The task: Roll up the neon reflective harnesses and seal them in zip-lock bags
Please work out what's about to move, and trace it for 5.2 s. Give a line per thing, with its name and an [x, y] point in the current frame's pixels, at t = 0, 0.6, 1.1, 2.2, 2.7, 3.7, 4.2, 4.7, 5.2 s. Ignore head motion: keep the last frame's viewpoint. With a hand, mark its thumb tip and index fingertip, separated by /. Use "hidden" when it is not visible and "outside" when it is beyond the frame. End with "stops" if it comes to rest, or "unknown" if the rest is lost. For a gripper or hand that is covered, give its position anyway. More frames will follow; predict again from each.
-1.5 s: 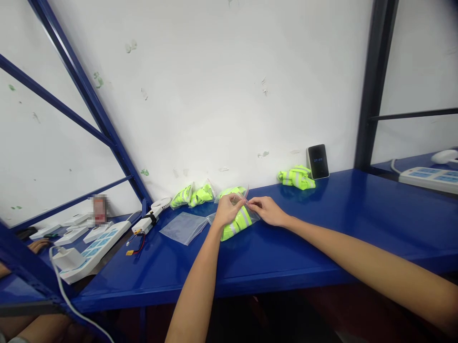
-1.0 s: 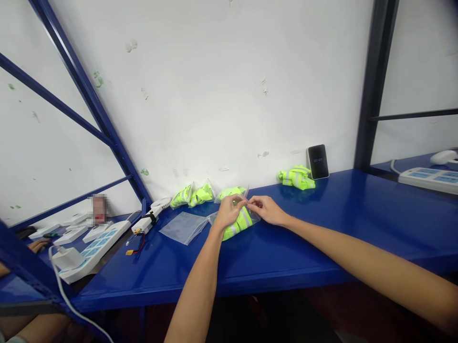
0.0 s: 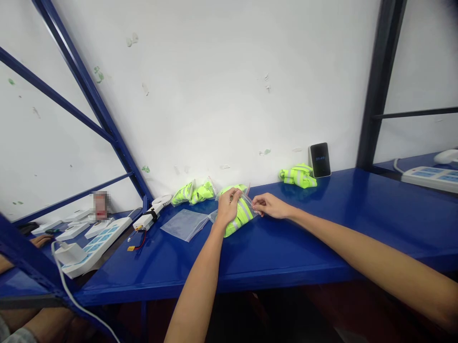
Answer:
zip-lock bag with rolled neon harness: [240, 215] [240, 215] [241, 216] [242, 215] [257, 188] stops
loose neon reflective harness with black buckle: [298, 175] [298, 175] [298, 175] [298, 175] [296, 175] [271, 180] [265, 220] [253, 220] [268, 253]
left hand: [240, 191]/[243, 196] [241, 192]/[245, 196] [242, 192]/[245, 197] [238, 191]/[242, 190] [245, 200]/[248, 199] [254, 205]/[246, 187] [252, 211]/[255, 201] [232, 209]/[241, 199] [249, 236]/[253, 222]
right hand: [253, 209]/[255, 211] [251, 206]/[254, 209] [249, 199]/[250, 204] [247, 206]/[248, 206] [284, 174]/[284, 168] [289, 157]/[280, 158] [263, 187]/[260, 185] [289, 220]/[304, 225] [266, 207]/[260, 202]

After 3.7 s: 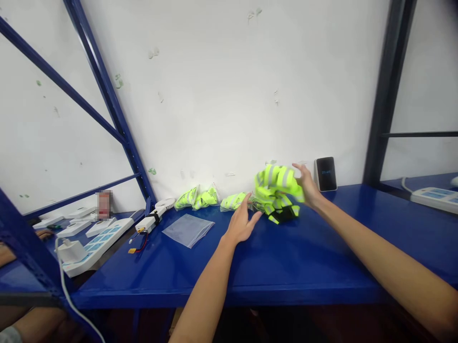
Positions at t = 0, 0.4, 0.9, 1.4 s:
loose neon reflective harness with black buckle: [278, 191] [272, 231] [261, 230] [278, 265]
left hand: [260, 215]/[252, 196] [257, 221]/[260, 211] [237, 218]/[247, 208] [257, 247]/[260, 232]
right hand: [297, 168]/[287, 170] [269, 197]/[266, 195] [295, 233]/[311, 239] [274, 218]/[267, 212]

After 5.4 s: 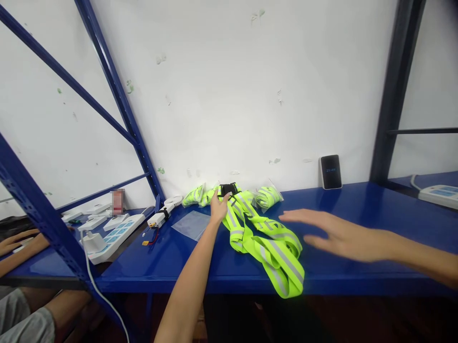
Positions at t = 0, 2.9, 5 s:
loose neon reflective harness with black buckle: [261, 236] [267, 253] [265, 251]
left hand: [231, 193]/[224, 188] [243, 208]/[240, 196] [248, 206]/[250, 200]

